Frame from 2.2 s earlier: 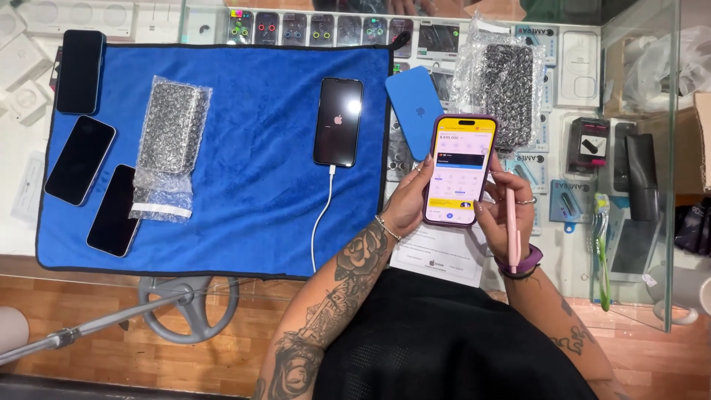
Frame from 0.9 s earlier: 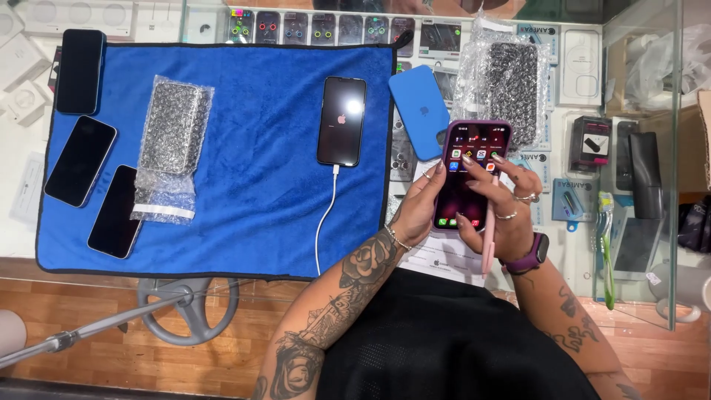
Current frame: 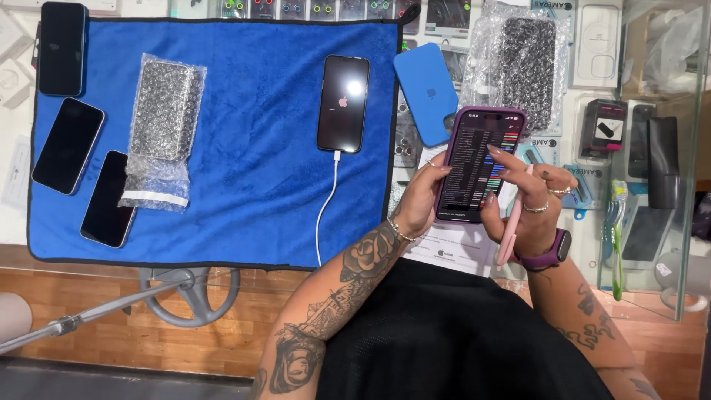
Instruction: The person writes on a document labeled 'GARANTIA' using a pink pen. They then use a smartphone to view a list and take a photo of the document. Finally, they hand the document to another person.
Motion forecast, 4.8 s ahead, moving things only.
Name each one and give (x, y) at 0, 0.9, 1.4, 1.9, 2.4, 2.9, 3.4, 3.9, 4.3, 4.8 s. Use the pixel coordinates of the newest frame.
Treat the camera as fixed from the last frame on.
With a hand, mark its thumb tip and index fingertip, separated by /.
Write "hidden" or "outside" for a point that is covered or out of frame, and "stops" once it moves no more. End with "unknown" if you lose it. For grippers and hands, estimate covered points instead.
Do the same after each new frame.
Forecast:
pink pen: (514, 218) (490, 234) (487, 249) (486, 251) (484, 252) (482, 253) (483, 253) (505, 251) (500, 204) (505, 205)
left hand: (450, 166)/(467, 148) (447, 160)/(463, 145) (441, 155)/(455, 147) stops
right hand: (490, 191)/(501, 179) (475, 214)/(476, 201) (475, 229)/(470, 220) (473, 229)/(468, 223) (469, 230)/(464, 225) (469, 231)/(463, 226) (466, 232)/(461, 226) (485, 228)/(491, 223) (460, 169)/(506, 156) (464, 165)/(505, 156)

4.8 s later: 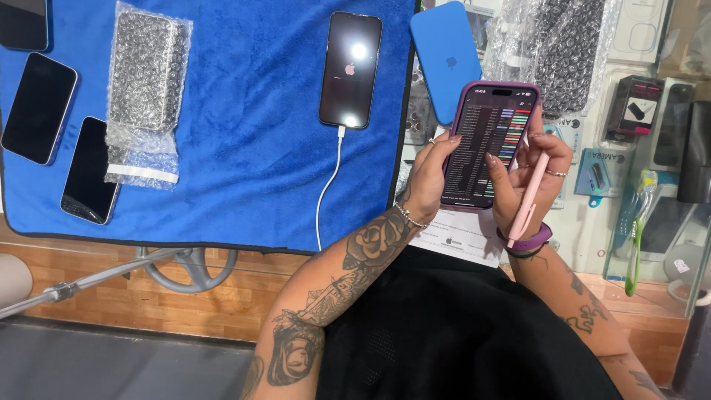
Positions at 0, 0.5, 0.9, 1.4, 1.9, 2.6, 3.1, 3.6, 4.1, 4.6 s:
right hand: (485, 151)/(535, 144) (491, 151)/(539, 144) (496, 153)/(541, 144) (492, 160)/(537, 145) (490, 161)/(533, 145) (485, 169)/(529, 143) (479, 179)/(525, 134) (478, 180)/(525, 132) (480, 178)/(526, 133) (481, 172)/(524, 130)

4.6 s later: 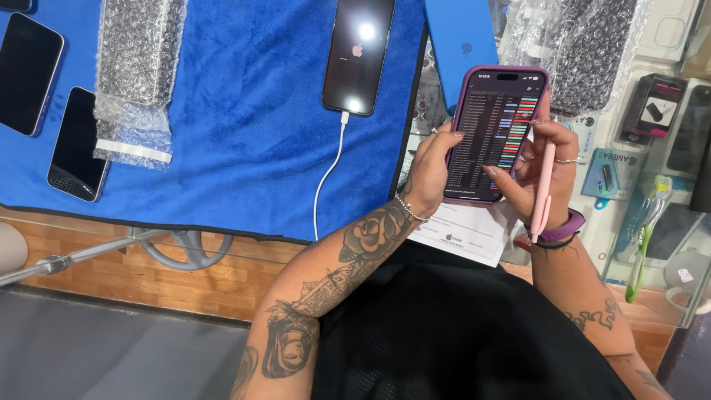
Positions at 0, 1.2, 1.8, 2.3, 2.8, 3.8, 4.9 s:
smartphone in purple case: (495, 136) (495, 137) (497, 136) (497, 135) (496, 136) (497, 136) (522, 150)
pink pen: (543, 190) (544, 190) (545, 189) (544, 188) (544, 188) (544, 189) (562, 227)
left hand: (459, 129)/(474, 120) (457, 135)/(472, 122) (456, 137)/(477, 131) (455, 137)/(477, 132) (454, 141)/(477, 128) (455, 141)/(476, 133) (499, 183)/(513, 141)
right hand: (489, 170)/(539, 127) (492, 166)/(539, 128) (497, 164)/(536, 135) (498, 163)/(535, 134) (498, 161)/(535, 136) (500, 161)/(536, 136) (524, 182)/(564, 168)

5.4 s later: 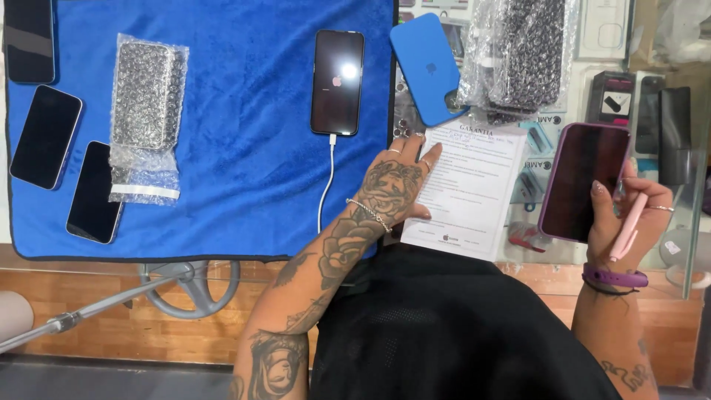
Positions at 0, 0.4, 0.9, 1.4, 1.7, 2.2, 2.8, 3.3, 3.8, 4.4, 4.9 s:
smartphone in purple case: (584, 182) (572, 180) (569, 174) stops
pink pen: (628, 227) (591, 212) (492, 201) (472, 194) (471, 196) (466, 196) (468, 197) (468, 199) (469, 198) (472, 204) (472, 203)
white GARANTIA paper form: (465, 190) (457, 187) (439, 183) stops
left hand: (430, 219)/(438, 145) (422, 218)/(440, 155) (417, 216)/(437, 163) (410, 215)/(431, 163) (408, 217)/(429, 161) stops
right hand: (600, 185)/(630, 184) (571, 189)/(594, 177) (451, 193)/(448, 178) (429, 188)/(429, 183) (428, 184)/(430, 185) (424, 184)/(427, 185) (426, 182)/(429, 184) (424, 184)/(428, 187) (426, 182)/(431, 188) stops

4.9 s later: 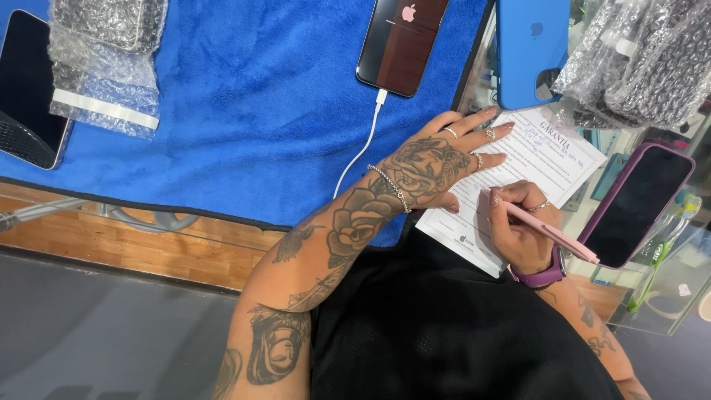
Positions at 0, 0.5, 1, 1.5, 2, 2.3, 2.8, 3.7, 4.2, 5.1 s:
pink pen: (544, 229) (544, 227) (544, 228) (546, 228) (544, 229) (579, 230) (543, 219) (560, 221) (591, 252) (546, 223)
white GARANTIA paper form: (511, 188) (511, 188) (511, 188) (511, 188) (511, 188) (511, 188) (511, 188) (511, 188) (513, 191) (514, 172)
left hand: (451, 214)/(498, 158) (450, 214)/(498, 158) (449, 214)/(498, 158) (449, 213)/(498, 158) (450, 213)/(498, 158) (455, 217)/(500, 159) (455, 214)/(499, 161) (454, 215)/(499, 159) (462, 231)/(497, 155) (468, 219)/(497, 133)
right hand: (495, 191)/(498, 195) (494, 190)/(498, 196) (497, 189)/(500, 197) (497, 189)/(500, 198) (500, 191)/(502, 201) (531, 190)/(530, 194) (491, 185)/(493, 188) (509, 185)/(510, 189) (555, 223)/(549, 215) (501, 202)/(500, 186)

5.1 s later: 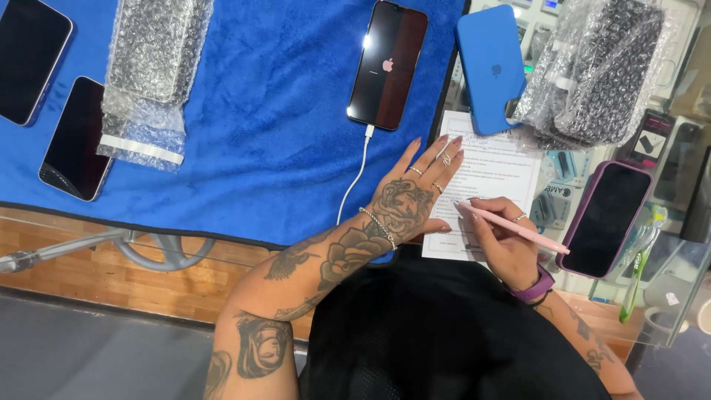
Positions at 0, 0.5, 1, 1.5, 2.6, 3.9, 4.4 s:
pink pen: (513, 228) (513, 235) (516, 240) (505, 244) (556, 230) (516, 258) (519, 244)
left hand: (450, 231)/(465, 154) (446, 234)/(456, 154) (464, 237)/(447, 165) (458, 235)/(449, 166) (465, 234)/(450, 162) (463, 237)/(451, 161) (459, 241)/(450, 160)
right hand: (474, 211)/(472, 199) (470, 219)/(470, 216) (481, 219)/(482, 211) (468, 221)/(469, 221) (519, 205)/(517, 209) (484, 236)/(484, 227) (486, 218)/(488, 220)

